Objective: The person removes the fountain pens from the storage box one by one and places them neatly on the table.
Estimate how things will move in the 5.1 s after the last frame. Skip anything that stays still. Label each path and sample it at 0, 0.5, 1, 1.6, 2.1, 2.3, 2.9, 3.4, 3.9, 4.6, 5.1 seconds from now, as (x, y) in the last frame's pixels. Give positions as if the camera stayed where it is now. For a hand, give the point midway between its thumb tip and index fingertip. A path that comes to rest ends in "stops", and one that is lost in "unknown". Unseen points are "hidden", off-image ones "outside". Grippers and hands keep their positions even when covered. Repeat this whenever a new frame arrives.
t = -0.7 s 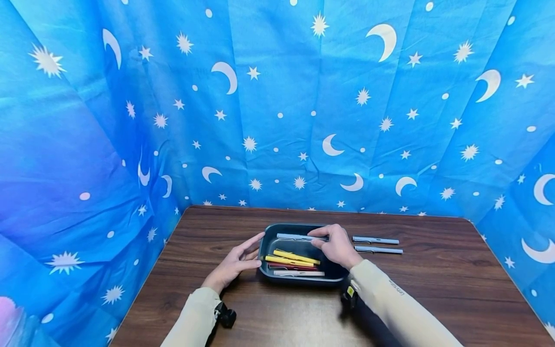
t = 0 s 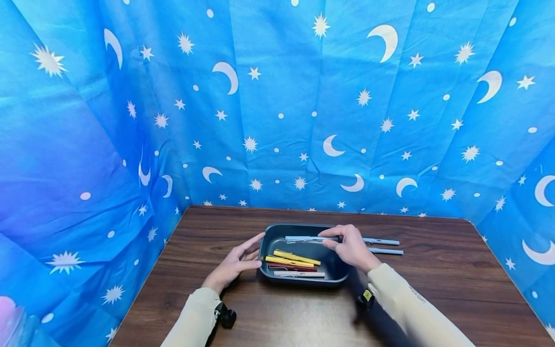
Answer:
light blue fountain pen: (310, 239) (325, 238) (348, 238) (367, 241) (378, 245) (381, 250) (380, 258) stops
right hand: (308, 236) (323, 236) (346, 237) (364, 239) (378, 245) (380, 249) (378, 257) stops

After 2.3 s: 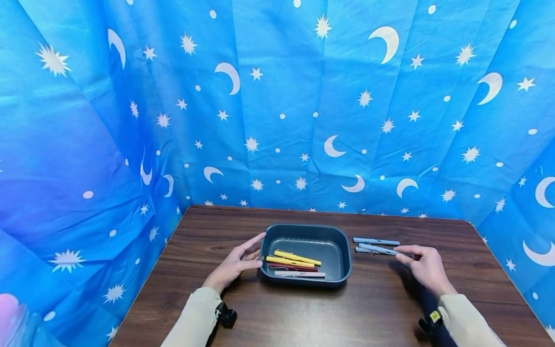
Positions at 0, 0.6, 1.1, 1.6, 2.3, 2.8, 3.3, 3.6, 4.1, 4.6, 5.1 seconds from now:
light blue fountain pen: (382, 250) (381, 258) stops
right hand: (381, 249) (378, 257) (378, 259) (377, 261) (378, 259) (378, 259) (379, 259) (380, 258) (378, 249) (361, 236) (342, 229)

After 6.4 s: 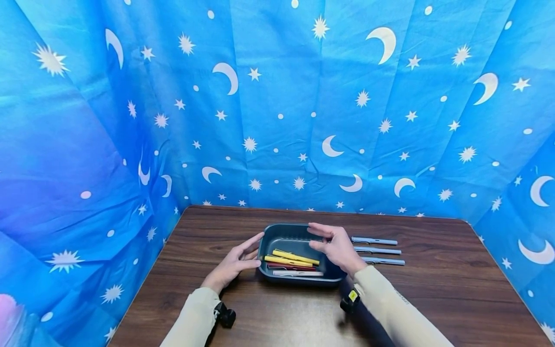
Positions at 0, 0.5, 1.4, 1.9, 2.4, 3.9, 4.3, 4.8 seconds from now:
right hand: (297, 231) (292, 236) (291, 247) (291, 253) (292, 253) (294, 254) (294, 252) (293, 247)

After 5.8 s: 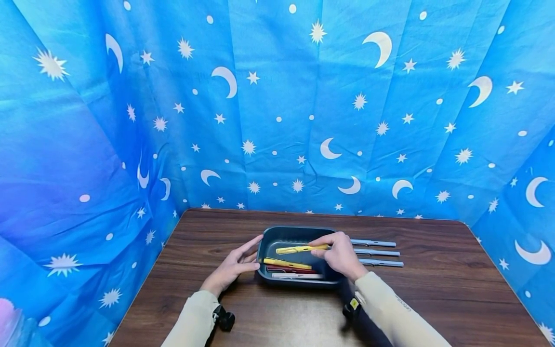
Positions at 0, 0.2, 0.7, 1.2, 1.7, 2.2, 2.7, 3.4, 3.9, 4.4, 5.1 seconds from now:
yellow fountain pen: (301, 249) (305, 246) (318, 244) (335, 244) (350, 243) (368, 244) (381, 250) (390, 262) (383, 270) (382, 274) (380, 274)
right hand: (298, 246) (301, 245) (314, 244) (330, 244) (346, 243) (363, 244) (377, 250) (385, 261) (379, 268) (377, 271) (374, 272)

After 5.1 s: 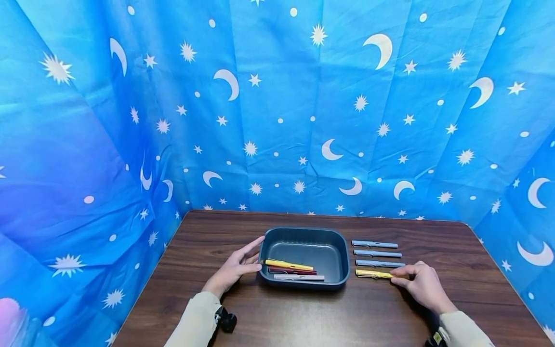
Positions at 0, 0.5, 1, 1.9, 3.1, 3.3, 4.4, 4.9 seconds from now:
right hand: (376, 273) (376, 274) (376, 273) (376, 273) (371, 246) (362, 244) (302, 241) (290, 249)

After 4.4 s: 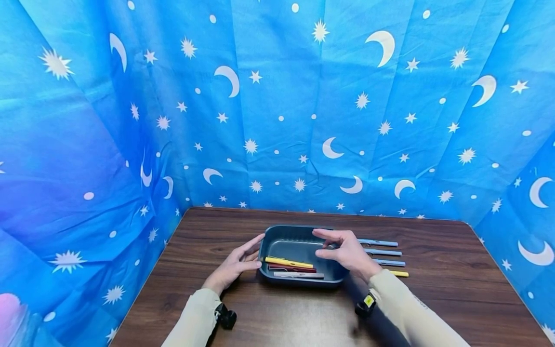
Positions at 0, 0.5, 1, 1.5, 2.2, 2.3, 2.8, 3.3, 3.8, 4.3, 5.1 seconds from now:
yellow fountain pen: (290, 262) (290, 262) (290, 262) (290, 263) (291, 261) (291, 261) (292, 261) (294, 252) (293, 252) (294, 249) (311, 242)
right hand: (302, 239) (290, 247) (287, 252) (288, 256) (290, 255) (290, 255) (290, 256) (291, 250) (291, 248) (292, 244) (308, 240)

